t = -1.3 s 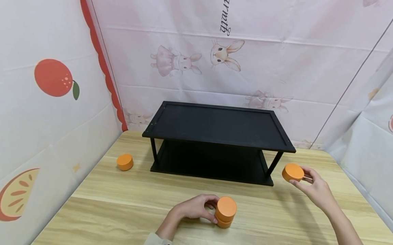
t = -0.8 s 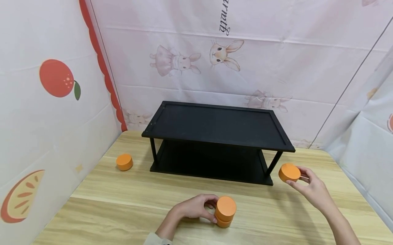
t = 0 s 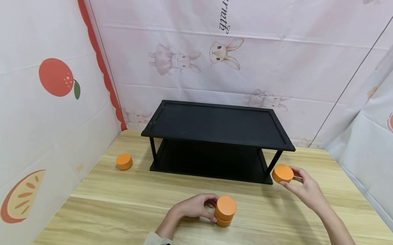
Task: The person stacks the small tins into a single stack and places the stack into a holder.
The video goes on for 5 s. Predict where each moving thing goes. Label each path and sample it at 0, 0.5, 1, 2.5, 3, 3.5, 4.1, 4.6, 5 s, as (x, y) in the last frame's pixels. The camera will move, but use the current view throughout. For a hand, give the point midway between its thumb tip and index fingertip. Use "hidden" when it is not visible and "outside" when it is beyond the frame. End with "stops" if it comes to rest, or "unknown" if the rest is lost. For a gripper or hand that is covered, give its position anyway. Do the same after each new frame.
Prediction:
small round orange tin: (282, 174) (278, 175) (275, 176) (263, 179) (261, 180) (257, 181) (253, 183) (250, 185) (245, 188)
right hand: (281, 174) (277, 174) (273, 175) (261, 179) (259, 180) (255, 182) (252, 183) (248, 185) (243, 189)

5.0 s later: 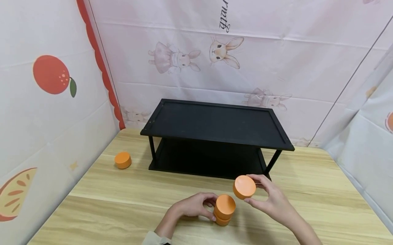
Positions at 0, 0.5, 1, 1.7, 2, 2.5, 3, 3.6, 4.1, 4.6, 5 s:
small round orange tin: (244, 187) (240, 190) (236, 194) (232, 195) (231, 197) (229, 198) stops
right hand: (242, 188) (237, 191) (233, 194) (230, 195) (229, 196) (227, 198) stops

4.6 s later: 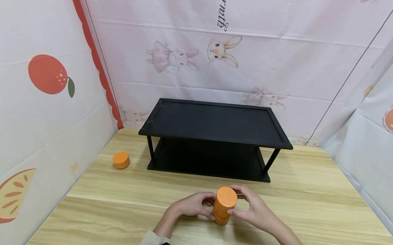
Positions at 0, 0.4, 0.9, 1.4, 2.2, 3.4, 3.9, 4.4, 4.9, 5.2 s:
right hand: (224, 198) (224, 198) (224, 198) (225, 198) (225, 208) (221, 209) stops

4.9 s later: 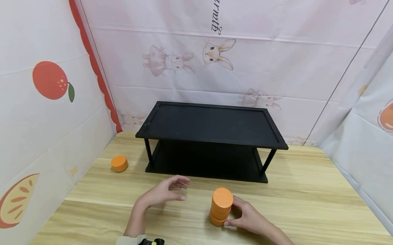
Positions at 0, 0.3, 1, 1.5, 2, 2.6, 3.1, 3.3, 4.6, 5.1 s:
left hand: (185, 188) (175, 183) (148, 168) (133, 161) (122, 160) (116, 157) (112, 157) (111, 158) (113, 163) (114, 164)

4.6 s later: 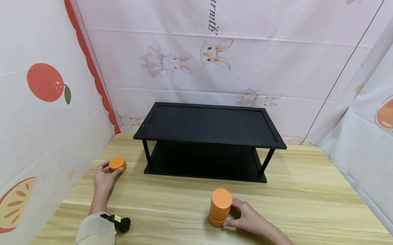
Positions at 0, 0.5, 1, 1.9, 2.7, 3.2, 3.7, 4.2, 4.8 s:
small round orange tin: (118, 165) (118, 165) (118, 164) (119, 164) (122, 165) (122, 164) (123, 165) (126, 166) (130, 165)
left hand: (112, 165) (112, 165) (113, 166) (114, 165) (117, 164) (117, 164) (118, 165) (120, 165) (125, 164)

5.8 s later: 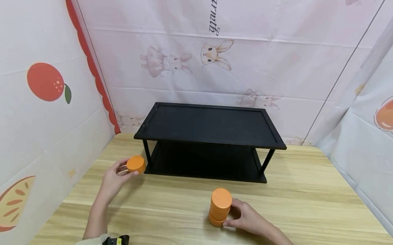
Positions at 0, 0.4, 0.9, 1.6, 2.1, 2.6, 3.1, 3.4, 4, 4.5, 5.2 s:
small round orange tin: (136, 165) (142, 166) (147, 166) (154, 166) (157, 168) (161, 167) (166, 168) (170, 168) (175, 169) (178, 169) (183, 171)
left hand: (132, 164) (138, 165) (143, 166) (149, 166) (153, 167) (158, 167) (162, 167) (166, 167) (171, 169) (174, 169) (179, 171)

